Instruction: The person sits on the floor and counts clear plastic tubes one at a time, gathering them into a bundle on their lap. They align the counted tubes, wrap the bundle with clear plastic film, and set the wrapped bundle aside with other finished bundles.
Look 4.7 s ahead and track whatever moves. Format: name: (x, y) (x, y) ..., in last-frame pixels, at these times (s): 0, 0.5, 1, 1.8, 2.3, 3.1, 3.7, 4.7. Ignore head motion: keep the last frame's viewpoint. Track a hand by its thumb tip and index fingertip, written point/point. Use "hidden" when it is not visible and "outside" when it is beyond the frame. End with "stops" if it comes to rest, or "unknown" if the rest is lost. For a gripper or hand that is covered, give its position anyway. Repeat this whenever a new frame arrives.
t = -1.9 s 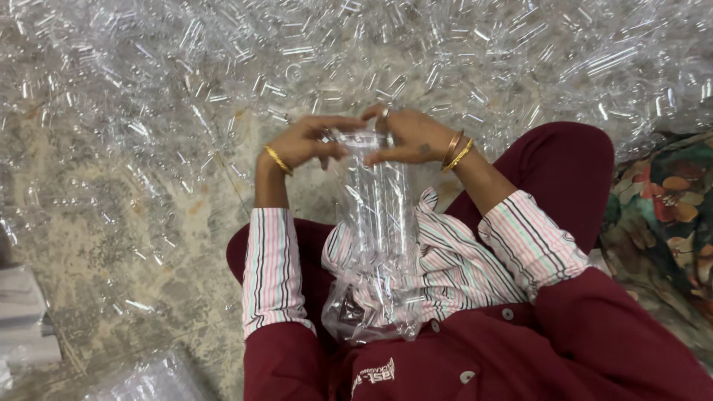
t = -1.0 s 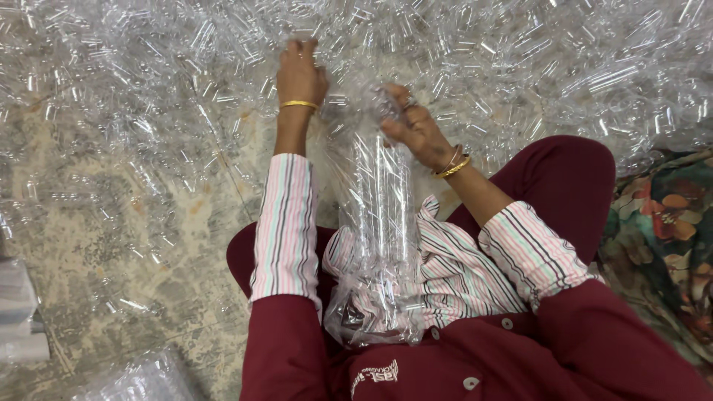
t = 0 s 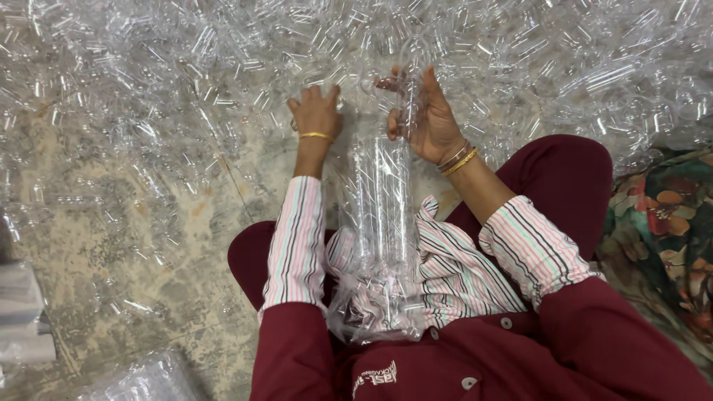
clear plastic bag of stacked tubes: (379, 239) (379, 239) (379, 239) (379, 239) (379, 239) (368, 268) (372, 272) (345, 223)
stack of clear plastic tubes: (409, 98) (410, 102) (402, 101) (389, 121) (335, 152) (306, 215) (312, 291) (322, 224)
left hand: (337, 103)/(335, 80) (361, 111)/(330, 79) (336, 102)/(315, 76) (319, 104)/(328, 83) (289, 154)/(305, 121) (319, 273)/(300, 247) (295, 351)/(282, 321) (307, 266)/(291, 262)
right hand: (436, 69)/(393, 71) (435, 75)/(388, 80) (430, 75)/(385, 82) (419, 91)/(374, 104) (373, 173)/(358, 185) (345, 331)/(325, 338) (358, 268)/(305, 262) (306, 333)/(259, 319)

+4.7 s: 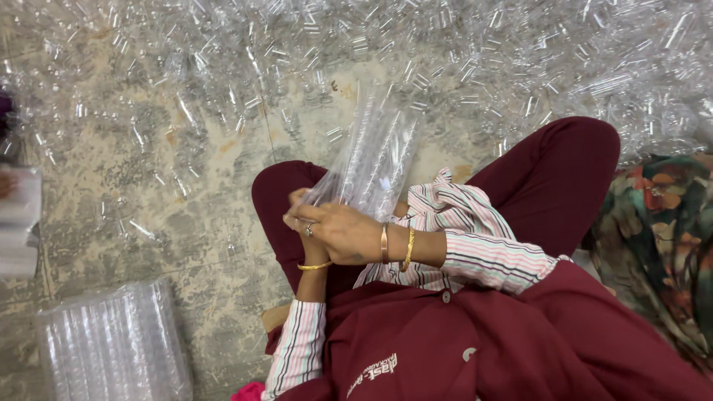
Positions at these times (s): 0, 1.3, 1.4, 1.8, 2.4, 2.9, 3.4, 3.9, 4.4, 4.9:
clear plastic bag of stacked tubes: (368, 173) (393, 200) stops
stack of clear plastic tubes: hidden hidden hidden hidden (407, 89) (398, 96) (401, 82) (420, 70) (398, 89) (396, 95)
left hand: (329, 198)/(314, 193) (260, 181)/(211, 170) (271, 139)/(219, 115) (345, 88)/(316, 42) (389, 68)/(373, 54) (406, 94)/(395, 68) (398, 84)/(382, 43) (349, 83)/(348, 64) (373, 90)/(390, 66) (370, 94)/(396, 73)
right hand: (325, 243)/(286, 217) (343, 152)/(328, 138) (345, 151)/(329, 139) (363, 103)/(363, 70) (410, 106)/(412, 71) (397, 125)/(397, 68) (408, 92)/(401, 79) (424, 61)/(420, 58) (397, 106)/(399, 81) (396, 115)/(391, 88)

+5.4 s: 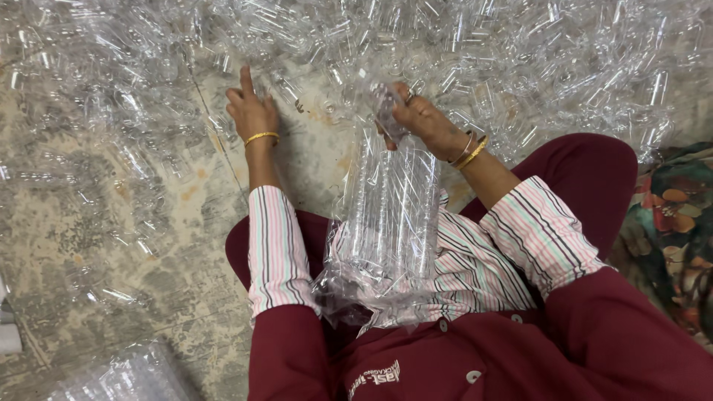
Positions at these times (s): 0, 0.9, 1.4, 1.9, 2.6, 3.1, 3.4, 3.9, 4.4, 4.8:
clear plastic bag of stacked tubes: (385, 228) (385, 228) (385, 228) (385, 228) (385, 228) (385, 228) (385, 228) (385, 228) (385, 228) (387, 209)
stack of clear plastic tubes: (385, 109) (412, 96) (399, 103) (397, 108) (403, 113) (401, 126) (363, 160) (323, 209) (325, 249) (296, 289)
left hand: (267, 94)/(239, 62) (285, 72)/(247, 23) (304, 59)/(268, 47) (292, 84)/(250, 90) (361, 108)/(310, 88) (288, 135)/(302, 100) (226, 177)/(241, 125) (273, 222)/(267, 177) (314, 293)/(298, 260) (277, 335)/(259, 305)
right hand: (396, 109)/(374, 95) (434, 69)/(388, 70) (417, 76)/(377, 81) (416, 83)/(374, 90) (426, 87)/(379, 97) (427, 102)/(381, 127) (395, 141)/(358, 169) (375, 202)/(367, 219) (356, 245)/(337, 261) (357, 274)/(332, 277)

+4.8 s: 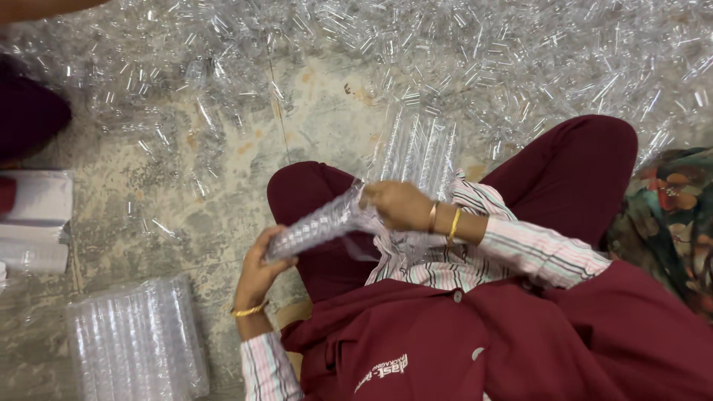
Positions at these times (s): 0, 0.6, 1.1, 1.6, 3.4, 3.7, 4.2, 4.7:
clear plastic bag of stacked tubes: (410, 184) (376, 187) (368, 200) (382, 202) stops
stack of clear plastic tubes: (321, 225) (346, 176) (340, 177) hidden hidden hidden hidden hidden
stack of clear plastic tubes: hidden hidden hidden hidden outside (439, 58) (538, 20) (491, 47)
left hand: (297, 262)/(287, 232) (322, 241)/(310, 223) (310, 216)/(302, 214) (252, 220)/(234, 210) (354, 29)/(319, 14) (450, 58)/(427, 17) (473, 108)/(481, 91) (456, 52)/(484, 29)
right hand: (378, 209)/(356, 206) (335, 258)/(300, 234) (327, 285)/(291, 278) (625, 97)/(621, 88) outside (438, 100)/(448, 40) outside/(533, 2) (478, 51)/(477, 40)

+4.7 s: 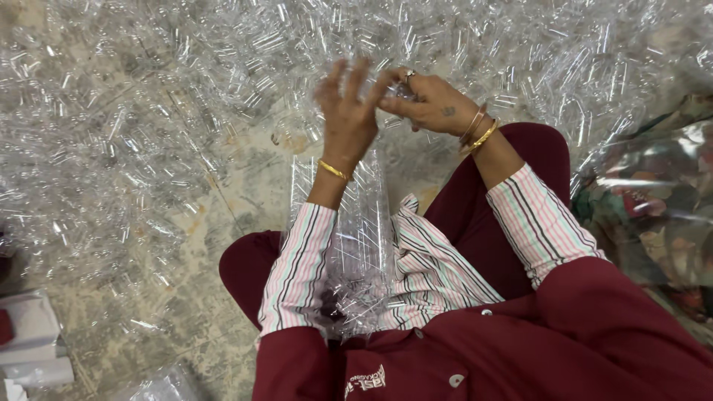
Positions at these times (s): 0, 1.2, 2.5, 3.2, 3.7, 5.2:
stack of clear plastic tubes: (399, 89) (417, 56) (388, 88) (394, 92) (394, 89) (381, 92)
left hand: (365, 98)/(385, 73) (345, 121)/(354, 96) (307, 84)/(272, 80) (361, 99)/(342, 67) (337, 129)/(339, 110) (294, 102)/(248, 81)
right hand: (383, 105)/(384, 79) (445, 26)/(403, 34) (399, 57)/(361, 73) (419, 48)/(372, 71) (417, 52)/(371, 73) (403, 62)/(361, 87)

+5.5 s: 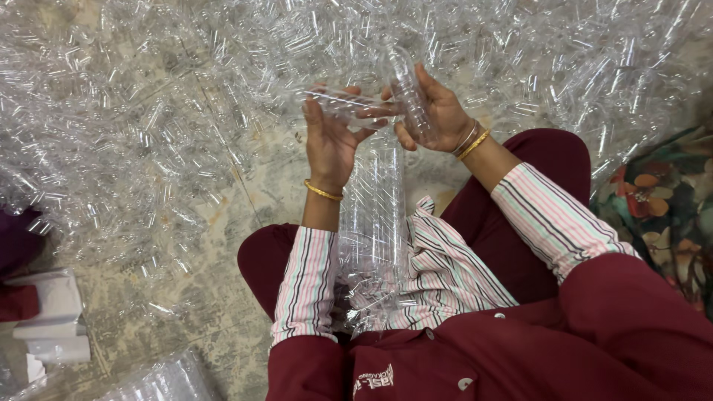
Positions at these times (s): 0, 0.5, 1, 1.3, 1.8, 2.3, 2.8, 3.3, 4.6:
stack of clear plastic tubes: (401, 98) (336, 154) (334, 231) (319, 230) (310, 229) (285, 232) (310, 217) (239, 231) (139, 283)
empty clear plastic bag: hidden hidden hidden hidden (631, 361) (618, 335) (504, 287) (419, 308) (340, 242)
left hand: (307, 104)/(329, 83) (287, 141)/(294, 114) (337, 264)/(333, 231) (345, 262)/(339, 235) (341, 258)/(332, 235) (338, 264)/(324, 237) (401, 274)/(383, 238) (366, 272)/(340, 248) (301, 255)/(276, 253)
right hand: (423, 64)/(384, 96) (372, 164)/(379, 189) (377, 227)/(359, 230) (480, 263)/(486, 264) (578, 323)/(590, 299) (619, 265)/(628, 270) (398, 280)/(391, 284) (398, 272)/(370, 242) (429, 187)/(434, 188)

